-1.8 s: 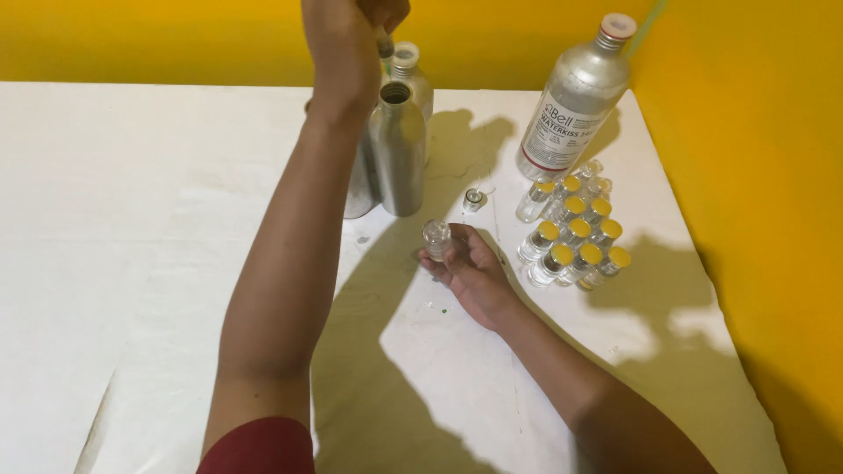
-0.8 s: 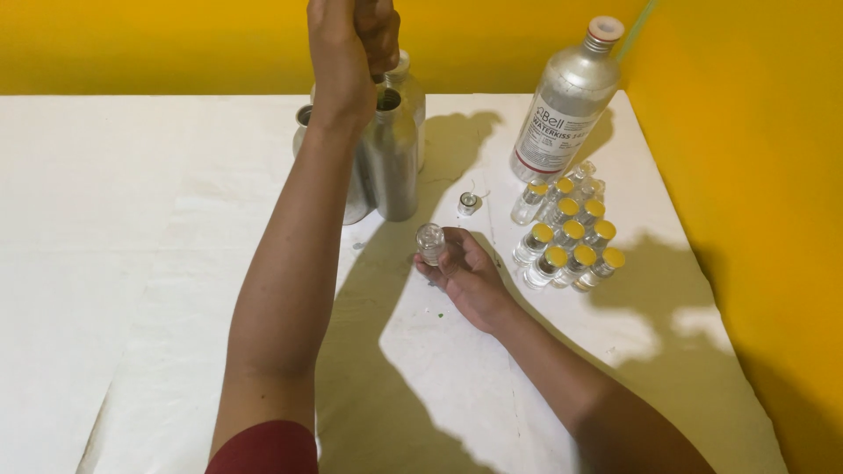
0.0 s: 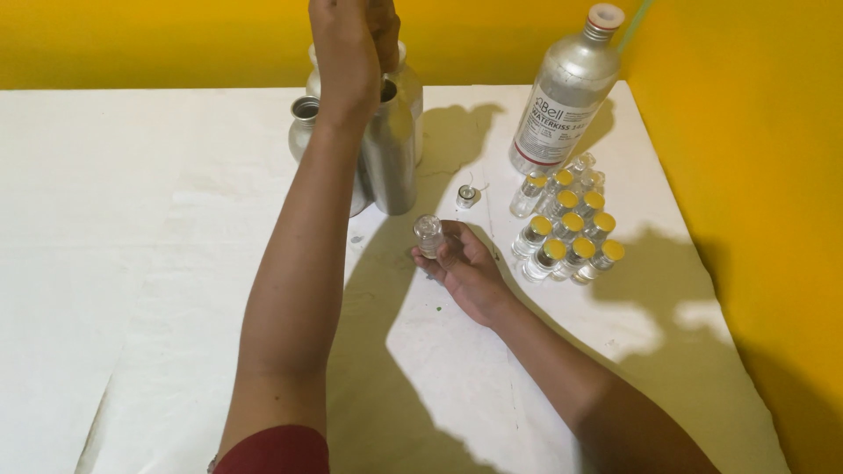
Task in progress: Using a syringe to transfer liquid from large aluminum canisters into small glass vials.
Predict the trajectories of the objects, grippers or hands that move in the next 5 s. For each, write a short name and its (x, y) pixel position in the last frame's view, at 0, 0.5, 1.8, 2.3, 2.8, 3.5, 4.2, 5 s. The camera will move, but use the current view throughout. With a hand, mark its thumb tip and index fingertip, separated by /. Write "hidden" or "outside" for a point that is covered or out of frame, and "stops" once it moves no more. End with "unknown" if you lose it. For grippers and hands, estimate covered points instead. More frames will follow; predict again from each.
clear plastic syringe with needle: hidden hidden hidden hidden hidden (365, 6) (339, 154) (373, 140)
left hand: outside/(364, 27) outside/(369, 25) outside/(366, 33) outside/(378, 35) outside/(379, 37) outside/(361, 23) (292, 115)/(337, 184) (340, 102)/(381, 166)
right hand: (443, 247)/(433, 227) (444, 245)/(435, 226) (445, 246)/(436, 226) (445, 245)/(436, 225) (444, 245)/(435, 226) (445, 246)/(436, 225) (447, 244)/(439, 223) (462, 229)/(441, 218)

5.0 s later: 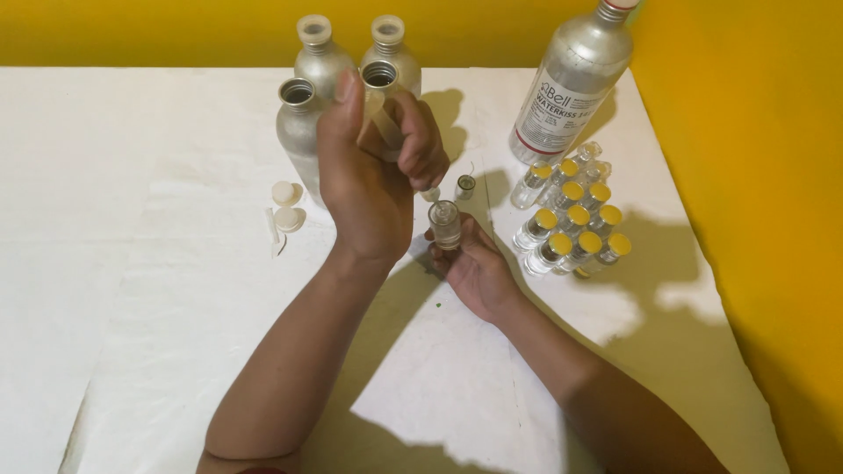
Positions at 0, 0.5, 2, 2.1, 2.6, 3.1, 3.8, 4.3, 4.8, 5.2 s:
clear plastic syringe with needle: (385, 136) (372, 146) (364, 148) (362, 147) (360, 148) stops
left hand: (348, 91)/(393, 165) (340, 101)/(370, 176) (334, 107)/(361, 176) (330, 104)/(359, 177) (330, 104)/(356, 175) (330, 106)/(354, 176) (326, 106)/(350, 173) (325, 106)/(347, 171) (321, 107)/(344, 171) (327, 110)/(348, 168)

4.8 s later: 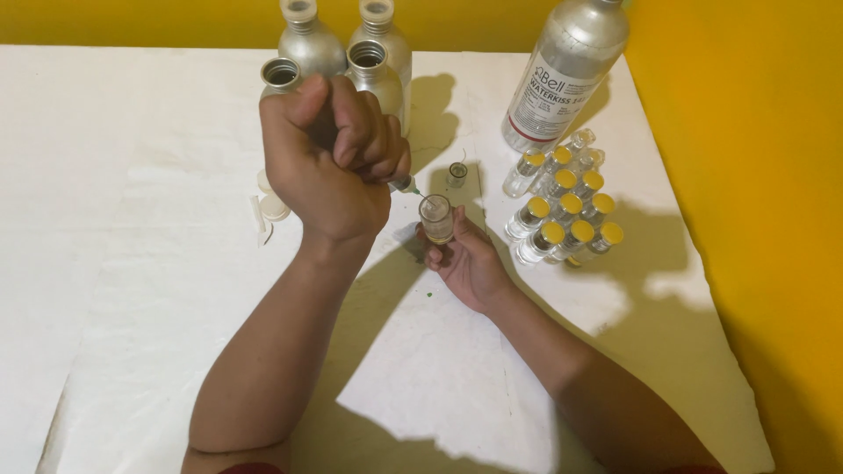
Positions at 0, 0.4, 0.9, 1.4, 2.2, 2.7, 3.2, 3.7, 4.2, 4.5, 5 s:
clear plastic syringe with needle: (340, 132) (344, 134) (341, 132) (283, 80) (235, 6) (238, 7) outside outside outside outside outside
left hand: (307, 85)/(333, 155) (314, 88)/(337, 152) (309, 84)/(332, 151) (221, 57)/(283, 71) outside outside outside outside outside outside outside

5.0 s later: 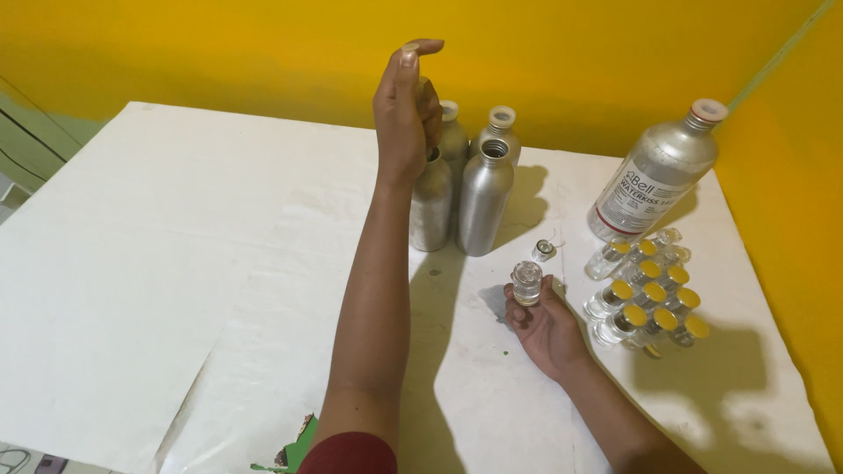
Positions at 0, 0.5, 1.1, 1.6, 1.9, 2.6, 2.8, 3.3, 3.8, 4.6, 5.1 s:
clear plastic syringe with needle: (420, 95) (422, 94) (427, 93) (427, 85) (417, 61) (472, 217) (475, 216) (481, 216) (478, 215) (469, 211) (469, 209)
left hand: (404, 57)/(439, 47) (404, 57)/(439, 45) (414, 57)/(445, 42) (409, 51)/(440, 75) (392, 27)/(427, 50) (444, 185)/(468, 241) (447, 189)/(471, 241) (459, 190)/(474, 241) (452, 187)/(469, 240) (447, 185)/(460, 237) (449, 184)/(458, 236)

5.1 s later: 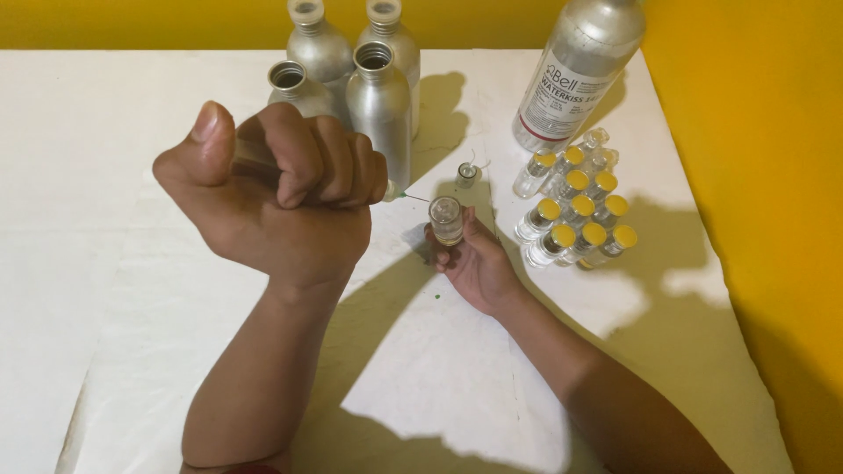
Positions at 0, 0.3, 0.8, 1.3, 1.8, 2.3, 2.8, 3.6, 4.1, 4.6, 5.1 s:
clear plastic syringe with needle: (274, 159) (272, 158) (275, 159) (287, 162) (294, 164) (301, 164) (301, 163) (303, 162) (316, 162) (322, 162) (192, 97)
left hand: (210, 124)/(278, 200) (208, 118)/(278, 200) (216, 117)/(276, 200) (234, 118)/(289, 200) (243, 116)/(290, 199) (253, 118)/(297, 199) (255, 116)/(295, 197) (264, 118)/(300, 192) (278, 116)/(310, 194) (286, 115)/(317, 194) (129, 111)/(171, 72)

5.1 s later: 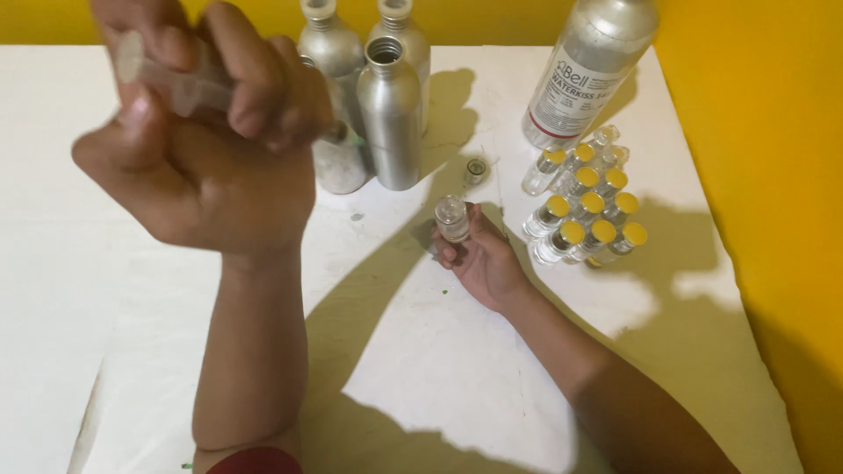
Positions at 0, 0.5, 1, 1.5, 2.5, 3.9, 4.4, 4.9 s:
clear plastic syringe with needle: (211, 90) outside outside outside stops
left hand: (151, 103)/(193, 65) outside outside outside outside outside outside outside

